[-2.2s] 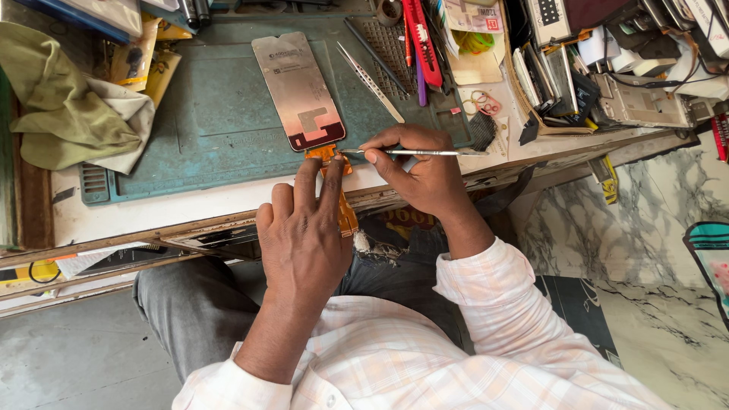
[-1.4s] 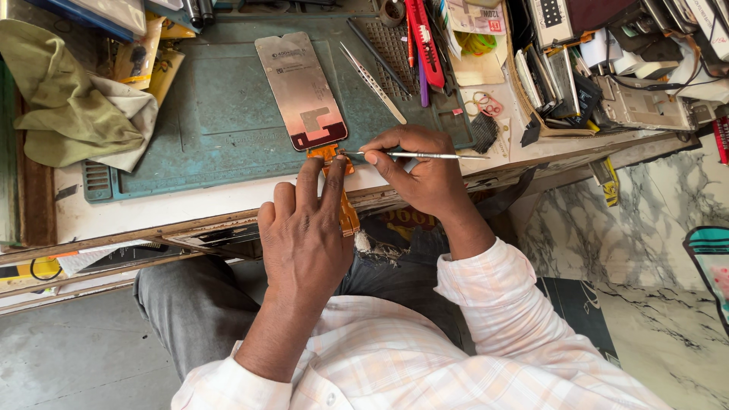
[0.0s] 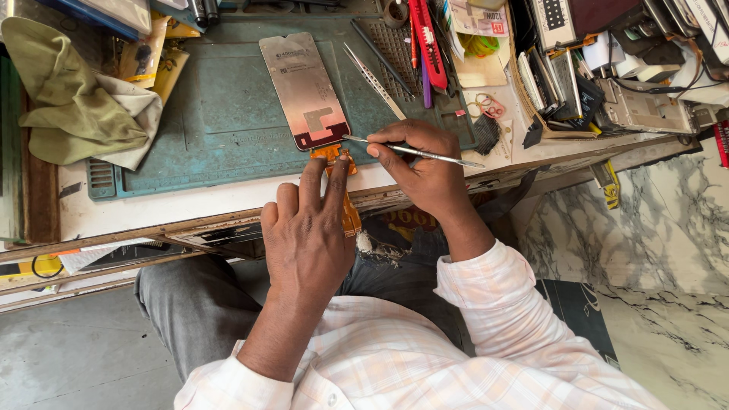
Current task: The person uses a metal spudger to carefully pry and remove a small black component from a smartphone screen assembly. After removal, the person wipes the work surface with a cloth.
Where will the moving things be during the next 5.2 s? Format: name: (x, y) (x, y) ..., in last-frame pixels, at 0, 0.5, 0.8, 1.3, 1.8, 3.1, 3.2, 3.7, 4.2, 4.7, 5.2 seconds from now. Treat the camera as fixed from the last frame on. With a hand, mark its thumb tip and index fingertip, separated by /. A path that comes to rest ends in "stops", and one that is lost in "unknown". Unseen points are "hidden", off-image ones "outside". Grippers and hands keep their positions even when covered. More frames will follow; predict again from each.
metal spudger: (412, 151) (409, 153) (412, 149) (399, 69) (399, 52) (398, 54) (395, 57) (392, 53) (388, 57) (395, 65) (389, 70)
small black strip component: (323, 140) (323, 140) (323, 140) (323, 140) (323, 140) (323, 140) (323, 140) (323, 140) (337, 127) (333, 126) (331, 131)
left hand: (340, 234)/(337, 162) (340, 234)/(340, 160) (340, 233)/(337, 165) (329, 188)/(313, 138) (339, 227)/(329, 126) (340, 225)/(327, 133) (340, 224)/(324, 134) (340, 224)/(326, 135) (336, 225)/(327, 134) (340, 227)/(315, 134) (339, 228)/(319, 133)
right hand: (369, 149)/(373, 136) (371, 145)/(372, 130) (378, 141)/(376, 130) (383, 76)/(375, 78) (375, 75)/(368, 86) (376, 74)/(370, 86) (372, 77)/(367, 89) (367, 81)/(364, 96) (359, 94)/(358, 101) (363, 95)/(368, 89) (360, 99)/(364, 93)

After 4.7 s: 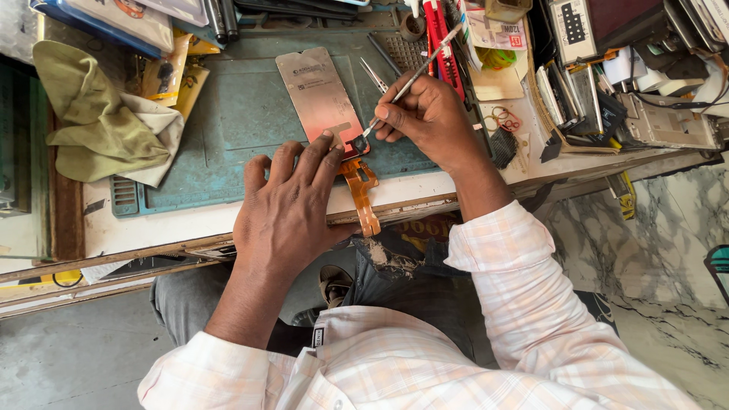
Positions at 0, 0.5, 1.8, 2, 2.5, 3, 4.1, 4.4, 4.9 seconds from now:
metal spudger: (412, 81) (407, 86) (408, 90) (408, 92) (408, 92) (407, 91) (413, 96) (411, 105) (406, 113)
right hand: (380, 110)/(385, 104) (377, 114)/(380, 108) (374, 111)/(379, 110) (377, 111)/(382, 110) (375, 114)/(382, 112) (374, 112)/(381, 110) (377, 126)/(383, 120) (376, 132)/(382, 126) (376, 135)/(383, 127)

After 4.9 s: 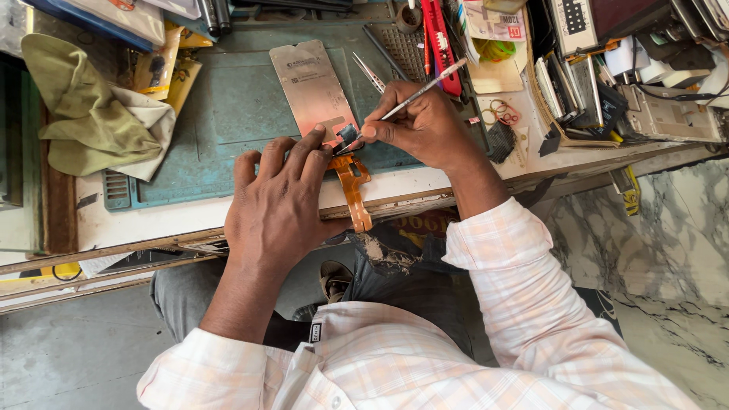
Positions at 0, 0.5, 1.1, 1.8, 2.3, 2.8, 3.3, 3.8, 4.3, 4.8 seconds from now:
metal spudger: (401, 106) (399, 117) (400, 138) (393, 170) (387, 178) (386, 174) (387, 170) (391, 169) (389, 172) (386, 175)
small black strip component: (345, 139) (336, 145) (339, 146) (337, 147) (337, 148) (335, 144) (335, 146) stops
left hand: (345, 234)/(321, 151) (339, 217)/(302, 116) (338, 228)/(302, 144) (326, 224)/(305, 144) (338, 228)/(304, 145) (335, 228)/(303, 143) stops
right hand: (370, 128)/(378, 121) (367, 141)/(376, 130) (365, 154)/(374, 144) (355, 169)/(369, 157) (363, 170)/(366, 164) (359, 167)/(362, 158) (357, 167)/(360, 157) (361, 168)/(370, 163) (359, 171)/(364, 164) (354, 173)/(360, 165)

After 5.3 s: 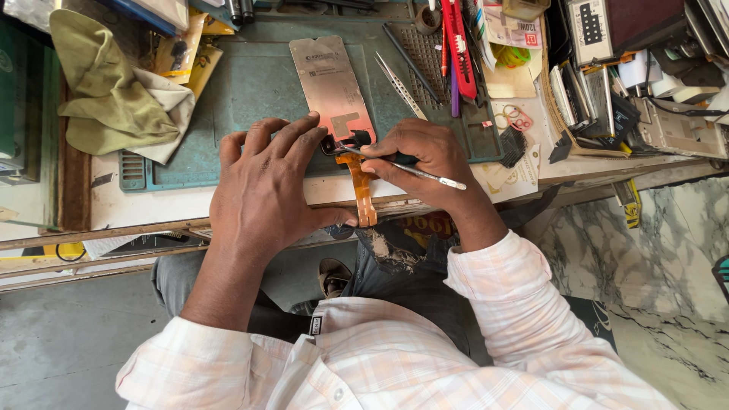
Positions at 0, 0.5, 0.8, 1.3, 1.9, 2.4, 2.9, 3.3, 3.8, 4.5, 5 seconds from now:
metal spudger: (400, 166) (392, 173) (394, 175) (399, 166) (397, 169) (393, 165) (385, 167) (376, 165) (374, 165) (393, 143) (394, 153)
small black strip component: (346, 142) (307, 155) (295, 160) (293, 157) (292, 158) (286, 157) (282, 137) (281, 133) (280, 133) (313, 139) (333, 159)
left hand: (350, 234)/(316, 131) (325, 169)/(312, 137) (316, 161)/(305, 150) (295, 149)/(283, 153) (292, 152)/(282, 157) (296, 156)/(286, 153) (288, 138)/(278, 142) (286, 133)/(270, 142) (279, 129)/(266, 136) (333, 159)/(291, 152) (347, 180)/(297, 152)
right hand: (366, 170)/(367, 151) (367, 185)/(362, 164) (368, 183)/(363, 166) (375, 168)/(374, 157) (372, 165)/(375, 161) (367, 171)/(363, 158) (358, 169)/(360, 159) (349, 168)/(352, 155) (350, 170)/(352, 158) (364, 168)/(357, 143) (359, 162)/(364, 152)

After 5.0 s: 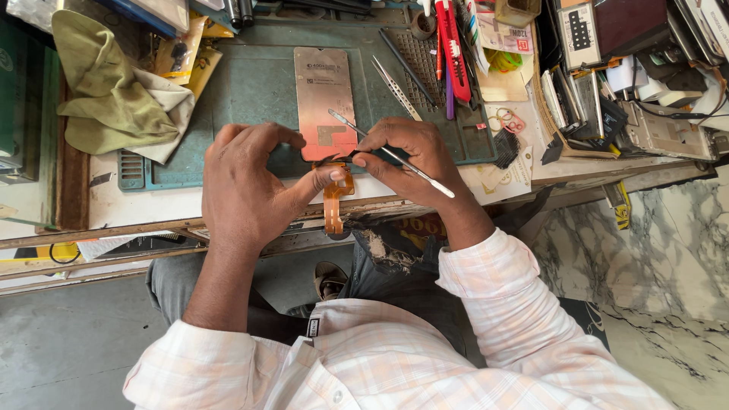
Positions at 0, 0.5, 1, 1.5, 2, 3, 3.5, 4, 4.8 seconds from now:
metal spudger: (391, 154) (395, 157) (395, 156) (398, 149) (395, 148) (394, 147) (403, 151) (407, 152) (394, 137)
small black strip component: (331, 159) (332, 160) (337, 154) (328, 144) (329, 150) (288, 159) (333, 176) (355, 168) (331, 152)
left hand: (345, 180)/(296, 152) (312, 170)/(310, 156) (316, 178)/(312, 166) (301, 157)/(299, 146) (297, 152)/(301, 141) (276, 139)/(258, 96) (348, 189)/(332, 53) (369, 184)/(369, 92) (288, 137)/(284, 112)
right hand: (356, 162)/(361, 153) (358, 161)/(361, 148) (361, 164)/(361, 150) (365, 154)/(363, 143) (361, 151)/(361, 139) (361, 147)/(359, 138) (368, 150)/(366, 144) (365, 168)/(391, 159) (357, 144)/(379, 141)

